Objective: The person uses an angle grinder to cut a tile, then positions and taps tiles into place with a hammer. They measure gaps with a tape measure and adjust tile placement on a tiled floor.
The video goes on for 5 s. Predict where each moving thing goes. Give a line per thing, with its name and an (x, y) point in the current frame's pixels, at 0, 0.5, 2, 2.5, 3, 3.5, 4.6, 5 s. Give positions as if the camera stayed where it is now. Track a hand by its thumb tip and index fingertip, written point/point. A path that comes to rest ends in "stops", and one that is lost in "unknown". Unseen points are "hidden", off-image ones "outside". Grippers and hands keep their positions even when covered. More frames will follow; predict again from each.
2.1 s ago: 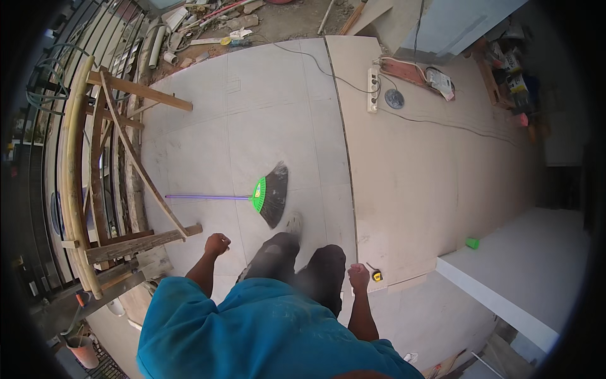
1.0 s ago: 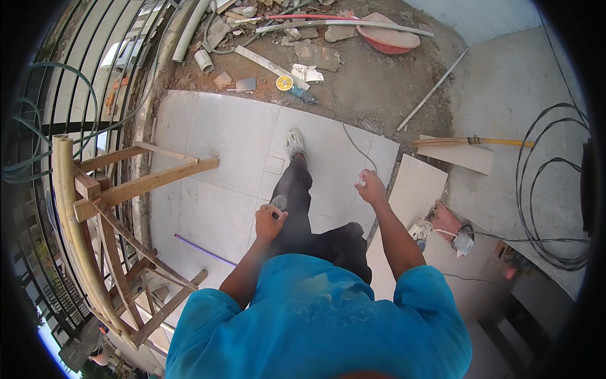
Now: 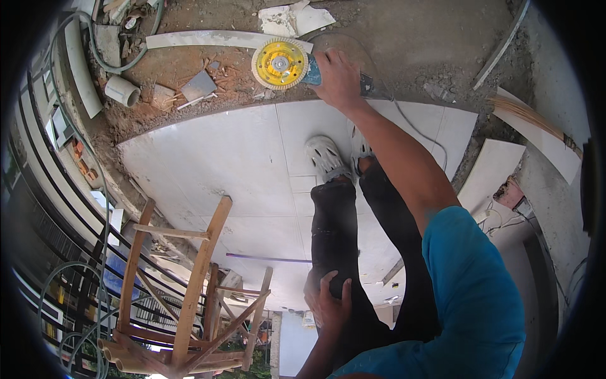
teal angle grinder with yellow disc: (317, 71) (488, 293) (370, 334) (371, 310) (365, 306) (365, 299) (378, 283) (380, 277)
left hand: (347, 281)/(336, 272) (405, 163)/(380, 170) (409, 308)/(412, 293) (375, 313)/(380, 307) (378, 308)/(376, 303) (379, 299)/(376, 293) (383, 288)/(381, 276) (385, 281)/(384, 273)
right hand: (318, 82)/(317, 59) (462, 311)/(487, 275) (372, 337)/(371, 328) (376, 313)/(372, 308) (363, 303)/(362, 301) (364, 297)/(363, 294) (382, 285)/(378, 282) (385, 280)/(380, 276)

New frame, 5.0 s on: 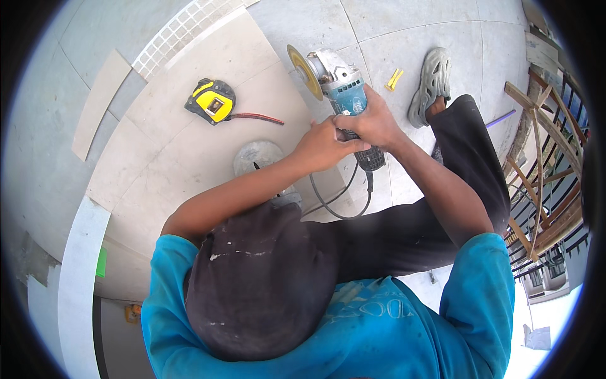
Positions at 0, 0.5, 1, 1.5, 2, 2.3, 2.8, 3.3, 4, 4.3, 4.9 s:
teal angle grinder with yellow disc: (348, 102) (346, 102) (342, 100) (341, 100) (339, 98) (337, 97) (340, 92) (336, 87) (329, 76) stops
left hand: (365, 149)/(346, 131) (359, 147)/(351, 134) (362, 145)/(348, 132) (360, 143)/(347, 130) (358, 141)/(344, 128) (357, 141)/(341, 126) (357, 137)/(336, 117) (355, 134)/(332, 116) (347, 120)/(323, 101) stops
right hand: (338, 119)/(342, 97) (337, 118)/(341, 93) (333, 120)/(339, 88) (331, 118)/(338, 85) (330, 117)/(336, 87) (330, 117)/(335, 88) (331, 110)/(337, 85) (328, 106)/(334, 81) (319, 95)/(322, 72) stops

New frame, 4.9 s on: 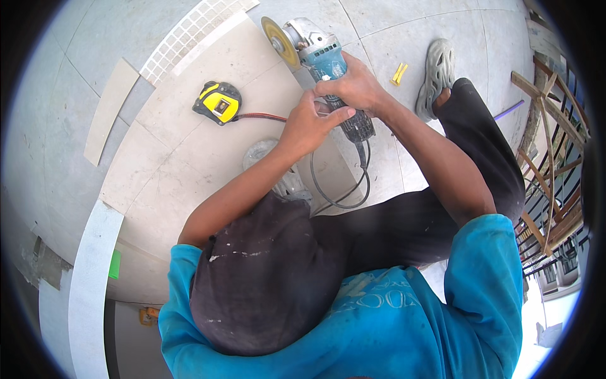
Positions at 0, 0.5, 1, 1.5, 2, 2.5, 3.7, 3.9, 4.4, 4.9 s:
teal angle grinder with yellow disc: (328, 69) (327, 69) (327, 70) (328, 71) (361, 58) (373, 40) (354, 163) (309, 204) (274, 185) (278, 188)
left hand: (350, 112)/(324, 95) (349, 112)/(324, 93) (353, 112)/(323, 98) (352, 113)/(325, 99) (364, 127)/(340, 105) (367, 108)/(348, 92) (396, 140)/(362, 158) (336, 190)/(319, 203) (288, 171)/(282, 185) (285, 167)/(280, 181)
right hand: (319, 89)/(322, 66) (319, 89)/(322, 67) (319, 91)/(323, 68) (320, 91)/(324, 71) (346, 63)/(348, 57) (359, 40)/(356, 41) (489, 86)/(476, 74) (494, 61)/(487, 52) outside outside

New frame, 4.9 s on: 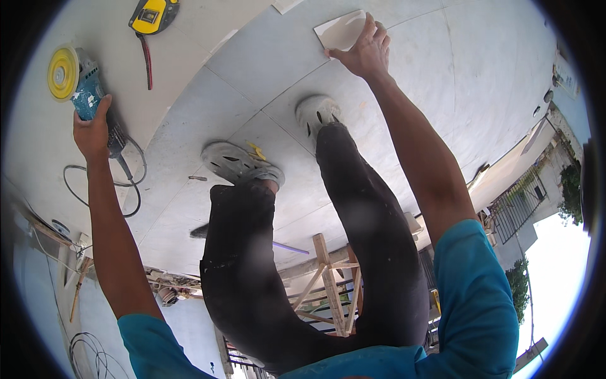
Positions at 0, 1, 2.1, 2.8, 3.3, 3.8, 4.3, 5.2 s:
teal angle grinder with yellow disc: (88, 102) (85, 93) (111, 135) stops
small beige tile piece: (341, 31) (295, 43) (250, 45) (244, 35) (242, 40) (242, 37) (247, 57) (299, 50)
left hand: (108, 96)/(95, 100) (105, 92)/(88, 102) (241, 59)/(220, 53) (221, 48)/(213, 47) (218, 45)/(218, 44) (222, 42)/(217, 41) (223, 58)/(225, 50) (222, 30)/(236, 18)
right hand: (330, 53)/(370, 17) (277, 59)/(328, 5) (230, 51)/(286, 0) (245, 28)/outside (263, 8)/outside (270, 7)/outside (288, 18)/(291, 6) (343, 32)/(347, 21)

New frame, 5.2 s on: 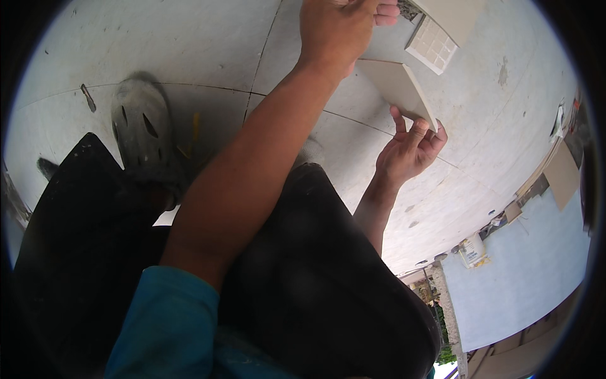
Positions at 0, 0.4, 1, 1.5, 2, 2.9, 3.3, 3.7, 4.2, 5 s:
small beige tile piece: (400, 90) (397, 84) (392, 13) (400, 12) (384, 5) (386, 8) (373, 80) (380, 147) (376, 159) (373, 155)
left hand: outside outside outside outside outside outside (362, 20)/(353, 17) outside outside outside
right hand: (427, 120)/(431, 115) (428, 115)/(429, 108) (420, 38)/(425, 33) (432, 39)/(436, 36) (421, 31)/(423, 29) (418, 39)/(422, 37) (412, 100)/(411, 94) (412, 151)/(406, 146) (404, 166)/(401, 161) (402, 165)/(397, 159)

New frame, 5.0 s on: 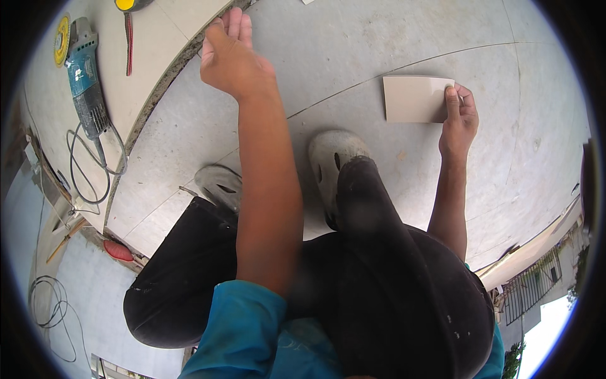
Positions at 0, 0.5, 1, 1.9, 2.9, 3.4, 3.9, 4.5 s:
small beige tile piece: (419, 99) (289, 27) (262, 10) (254, 14) (257, 24) (254, 24) (249, 32) (250, 36)
left hand: (216, 23)/(221, 21) (253, 66)/(241, 51) (235, 38)/(227, 44) (226, 44)/(222, 46) (225, 48)/(221, 47) (218, 48)/(216, 47) (220, 50)/(216, 46) (220, 55)/(217, 50)
right hand: (452, 88)/(447, 85) (326, 20)/(329, 0) outside outside (313, 1)/outside (307, 0)/outside outside outside

